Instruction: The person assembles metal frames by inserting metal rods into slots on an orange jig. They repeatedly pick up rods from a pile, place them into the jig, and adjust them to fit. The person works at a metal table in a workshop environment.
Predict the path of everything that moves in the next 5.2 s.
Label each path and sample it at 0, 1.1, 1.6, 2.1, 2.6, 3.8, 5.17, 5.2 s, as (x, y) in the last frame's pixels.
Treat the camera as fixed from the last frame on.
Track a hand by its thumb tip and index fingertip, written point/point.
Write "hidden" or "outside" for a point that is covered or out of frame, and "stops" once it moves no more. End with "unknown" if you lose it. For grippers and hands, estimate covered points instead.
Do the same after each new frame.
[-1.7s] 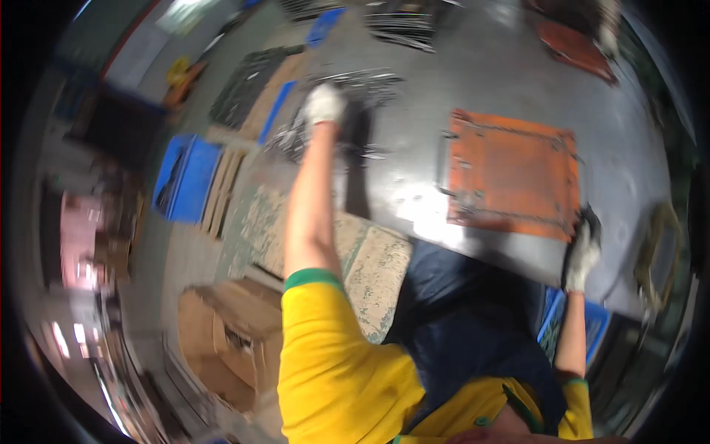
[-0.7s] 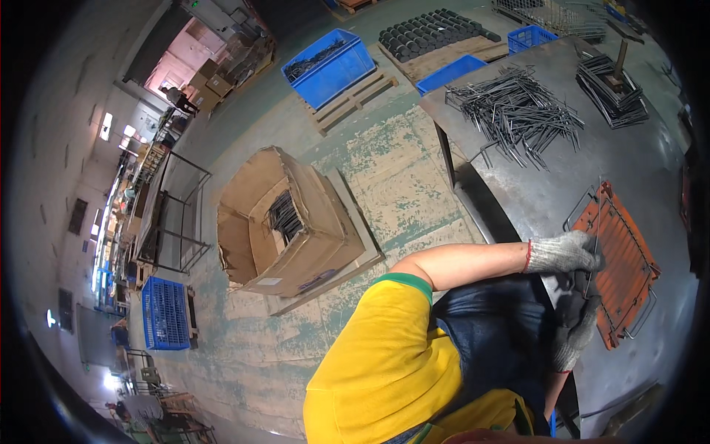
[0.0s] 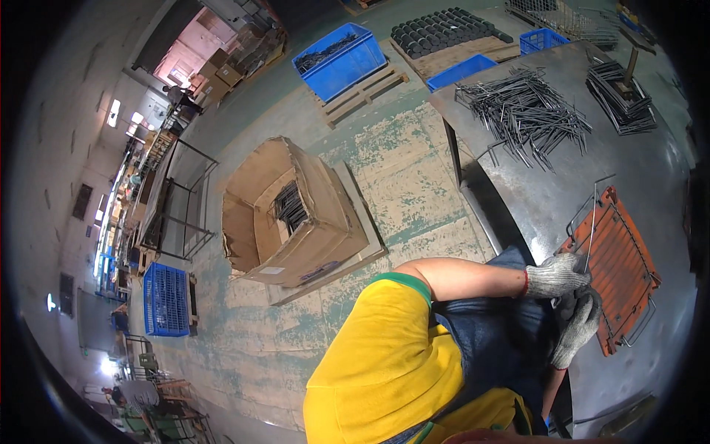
left hand: (584, 280)/(580, 276) (592, 225)/(589, 233) (588, 256)/(584, 262) (585, 234)/(583, 241) (583, 234)/(582, 241) (599, 242)/(589, 235) (577, 215)/(570, 219) (579, 220)/(573, 226)
right hand: (585, 298)/(585, 291) (568, 303)/(564, 295) (574, 288)/(573, 283) (555, 294)/(552, 290) (559, 290)/(555, 286) (565, 273)/(567, 270) (586, 360)/(591, 352) (586, 363)/(591, 355)

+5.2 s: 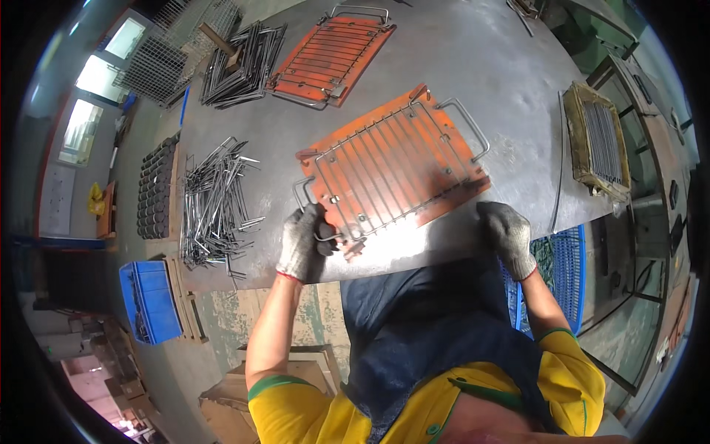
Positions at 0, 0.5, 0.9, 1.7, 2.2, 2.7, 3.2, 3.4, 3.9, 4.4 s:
orange jig with red clamps: (390, 169) (471, 83) outside outside outside outside hidden hidden hidden hidden
orange jig with wide handles: (332, 59) (332, 59) (336, 55) (372, 173) (379, 169) stops
bundle of straight metal rods: hidden hidden hidden hidden (596, 121) (600, 124) (604, 112) (505, 152) (409, 196) (418, 199)
left hand: (317, 204)/(322, 210) (423, 123)/(415, 127) (302, 89)/(314, 83) (301, 224)/(314, 231) (293, 201)/(300, 213) (292, 195)/(299, 204) (297, 194)/(299, 203) (292, 196)/(277, 185) (426, 204)/(425, 184) (433, 217)/(435, 196)
right hand: (484, 219)/(478, 208) (486, 216)/(483, 206) (480, 225)/(477, 212) (581, 136)/(582, 134) (589, 129)/(590, 136) (595, 130)/(594, 136) (606, 105)/(589, 95) (496, 167)/(482, 158) (421, 216)/(422, 205) (414, 224)/(406, 204)

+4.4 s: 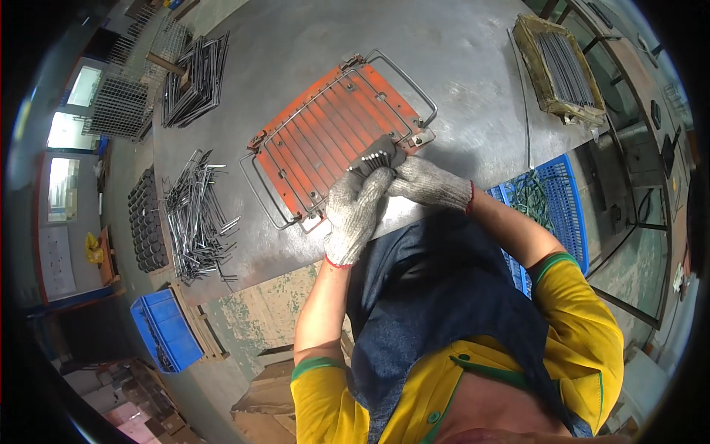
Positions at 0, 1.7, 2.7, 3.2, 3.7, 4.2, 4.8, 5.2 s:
orange jig with wide handles: (336, 139) (336, 139) (341, 139) (340, 144) (338, 142) (338, 143) (349, 147) (349, 147)
bundle of straight metal rods: (375, 161) (349, 132) (336, 140) (333, 148) (334, 145) (344, 148) stops
left hand: (392, 175)/(391, 154) (372, 111)/(359, 92) (362, 146)/(359, 115) (338, 156)/(328, 127) (338, 159)/(319, 125) (265, 169)/(235, 157) (206, 193)/(196, 201) (180, 204)/(178, 208)
right hand: (377, 187)/(367, 170) (395, 141)/(396, 130) (416, 102)/(415, 84) (419, 95)/(418, 85) (419, 95)/(419, 85) (423, 94)/(423, 79) (445, 111)/(446, 98) (441, 113)/(444, 99)

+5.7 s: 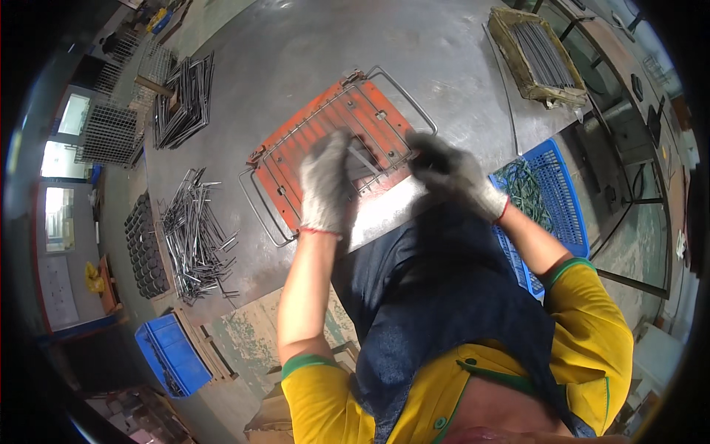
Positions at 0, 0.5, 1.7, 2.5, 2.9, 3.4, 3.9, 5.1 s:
bent metal rod: (359, 158) (378, 137) (375, 133) (376, 125) stops
bent metal rod: hidden hidden hidden hidden hidden hidden (198, 227) (287, 174)
left hand: (342, 132)/(350, 132) (381, 125)/(382, 134) (389, 127)/(377, 112) (391, 128)/(376, 113) (394, 125)/(377, 105) (205, 216)/(193, 220) (204, 223)/(206, 223) (297, 180)/(285, 172)
right hand: (417, 170)/(411, 146) (408, 170)/(405, 155) (408, 159)/(414, 147) (416, 138)/(414, 118) (422, 136)/(421, 114) (432, 129)/(430, 114) (433, 120)/(428, 107) (324, 221)/(317, 213)

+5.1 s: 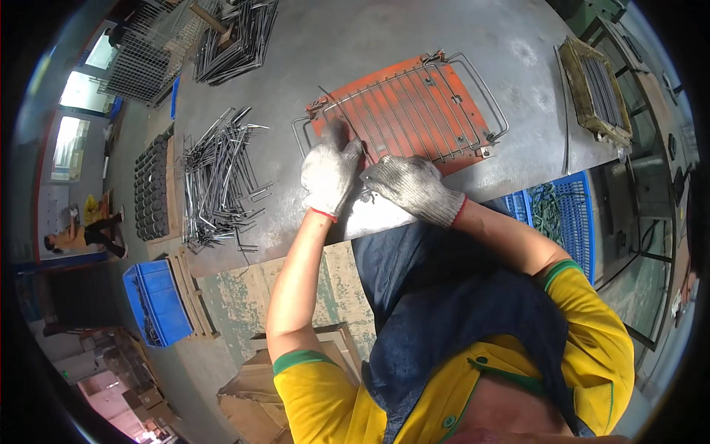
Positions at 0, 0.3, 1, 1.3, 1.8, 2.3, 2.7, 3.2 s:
orange jig with wide handles: (402, 120) (402, 120) (402, 120) (402, 120) (405, 122) (388, 135) (472, 75) (495, 52)
left hand: (357, 141)/(344, 129) (360, 141)/(353, 124) (359, 150)/(350, 134) (359, 153)/(350, 134) (353, 146)/(347, 129) (304, 176)/(309, 186) (424, 120)/(438, 124) (414, 87)/(425, 90)
right hand: (376, 189)/(370, 179) (377, 193)/(371, 185) (371, 203)/(368, 196) (362, 201)/(363, 193) (387, 188)/(373, 177) (515, 161)/(516, 149) (512, 159)/(514, 147) (515, 147)/(512, 139)

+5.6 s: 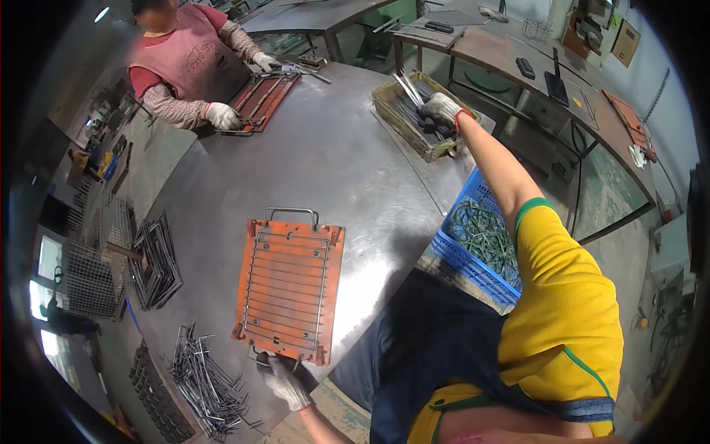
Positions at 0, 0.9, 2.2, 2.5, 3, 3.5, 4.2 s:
bundle of straight metal rods: (419, 100) (382, 139) (317, 294) (324, 306) (305, 283) (302, 263) (313, 262)
left hand: (266, 358)/(263, 353) (252, 343)/(238, 347) (325, 301)/(318, 283) (344, 307)/(337, 294) (292, 267)/(306, 262) (297, 259)/(301, 265) (317, 251)/(301, 233)
right hand: (418, 115)/(421, 116) (376, 126)/(365, 126) (341, 308)/(337, 306) (347, 318)/(326, 308) (334, 309)/(324, 309) (331, 295)/(322, 295) (338, 225)/(328, 214)

